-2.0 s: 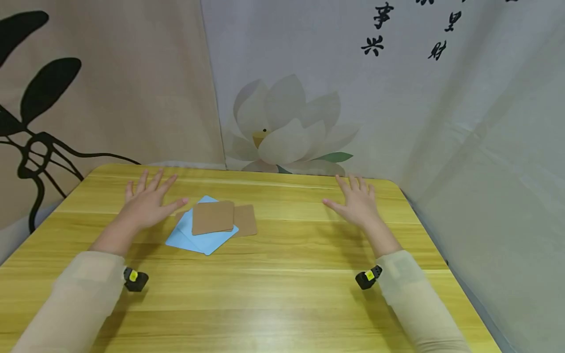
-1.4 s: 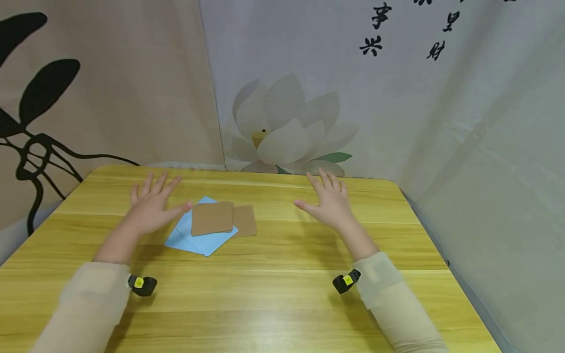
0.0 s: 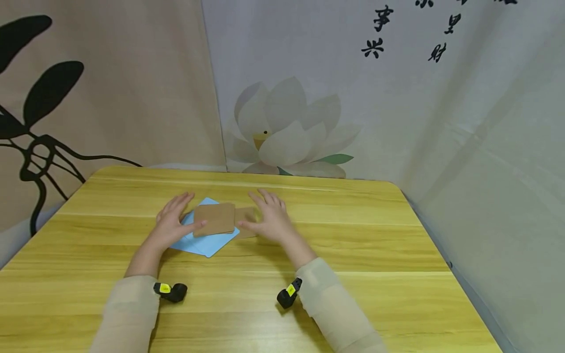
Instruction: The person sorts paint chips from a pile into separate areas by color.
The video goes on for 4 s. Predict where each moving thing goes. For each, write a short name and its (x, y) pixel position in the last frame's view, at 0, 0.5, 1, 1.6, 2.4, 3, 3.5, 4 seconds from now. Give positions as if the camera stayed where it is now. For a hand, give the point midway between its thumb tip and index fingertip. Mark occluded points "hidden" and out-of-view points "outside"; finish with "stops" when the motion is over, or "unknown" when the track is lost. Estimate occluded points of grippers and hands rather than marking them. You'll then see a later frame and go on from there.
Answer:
brown square paint chip: (215, 219) (215, 219) (214, 219) (214, 219) (212, 220) (214, 219) (225, 218) (246, 216)
right hand: (239, 207) (226, 214) (219, 218) (216, 219) (216, 220) (216, 219) (226, 217) (248, 216)

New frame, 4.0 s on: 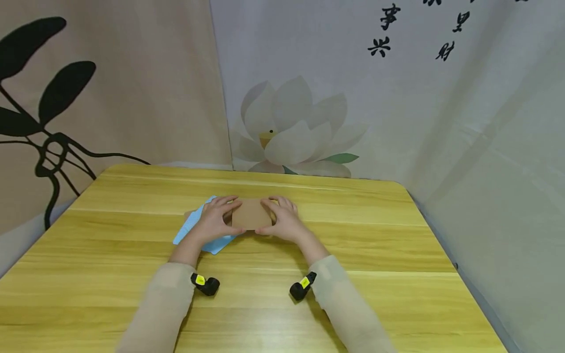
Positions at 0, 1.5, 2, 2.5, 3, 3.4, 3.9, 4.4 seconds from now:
brown square paint chip: (252, 214) (294, 219) stops
left hand: (239, 215) (282, 219) (282, 221) (283, 218) (269, 214) (245, 213) (221, 216) (209, 218)
right hand: (253, 214) (295, 220) (295, 222) (295, 221) (285, 216) (266, 218) (247, 220) (232, 221)

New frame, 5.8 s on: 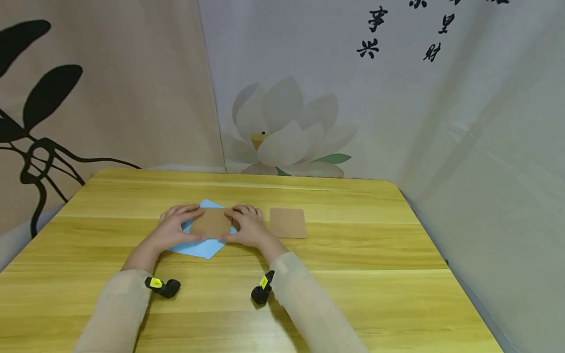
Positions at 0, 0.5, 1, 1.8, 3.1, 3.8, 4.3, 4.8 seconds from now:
brown square paint chip: (211, 223) (215, 223) (230, 224) (262, 224) (288, 221) stops
left hand: (200, 222) (204, 223) (219, 225) (251, 224) (278, 221) (279, 221) (272, 221) (248, 224)
right hand: (216, 224) (221, 224) (235, 225) (268, 225) (293, 222) (293, 224) (289, 222) (270, 229)

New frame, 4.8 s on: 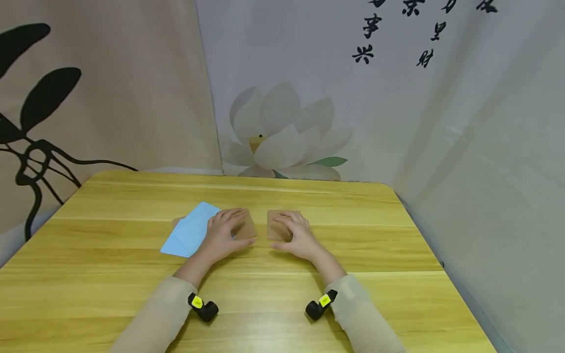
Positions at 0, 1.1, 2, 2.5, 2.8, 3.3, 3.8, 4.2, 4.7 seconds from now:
light blue square paint chip: (197, 234) (197, 234) (199, 237) (199, 237) (199, 238) (202, 236) (205, 233) (211, 232) (232, 240)
left hand: (245, 226) (191, 237) (188, 240) (189, 241) (189, 242) (191, 242) (191, 240) (198, 239) (217, 246)
right hand: (267, 231) (220, 230) (209, 231) (206, 232) (205, 233) (206, 233) (206, 231) (212, 231) (234, 240)

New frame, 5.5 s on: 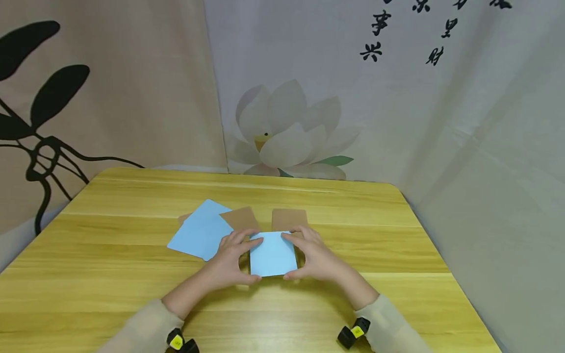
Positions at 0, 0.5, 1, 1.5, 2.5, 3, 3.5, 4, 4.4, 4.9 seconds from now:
light blue square paint chip: (273, 254) (291, 260) (294, 264) stops
left hand: (258, 258) (277, 262) (279, 266) (279, 268) (256, 252) (222, 239) (202, 233) (193, 233) (194, 228) (202, 231)
right hand: (277, 255) (295, 262) (296, 266) (296, 268) (280, 256) (255, 253) (233, 246) (219, 242) (213, 241) (214, 241)

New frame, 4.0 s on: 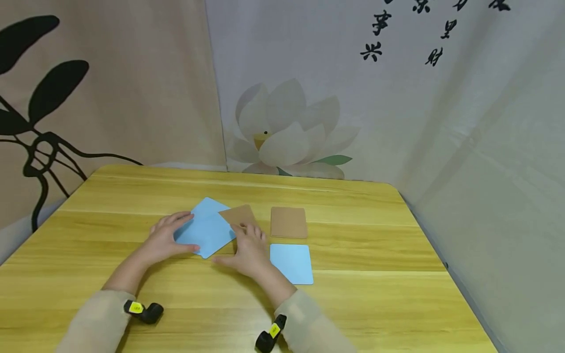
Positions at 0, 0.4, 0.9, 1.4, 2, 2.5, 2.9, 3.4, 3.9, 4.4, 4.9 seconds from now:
light blue square paint chip: (208, 235) (207, 234) (208, 233) (207, 235) (206, 236) (204, 238) (205, 239) (206, 240) (209, 242) (216, 244) (238, 246)
left hand: (191, 231) (193, 225) (201, 228) (205, 233) (203, 234) (203, 237) (203, 238) (204, 238) (206, 240) (210, 242) (228, 243)
right hand: (218, 240) (212, 239) (213, 238) (212, 239) (208, 241) (208, 240) (209, 241) (208, 243) (211, 245) (218, 247) (243, 247)

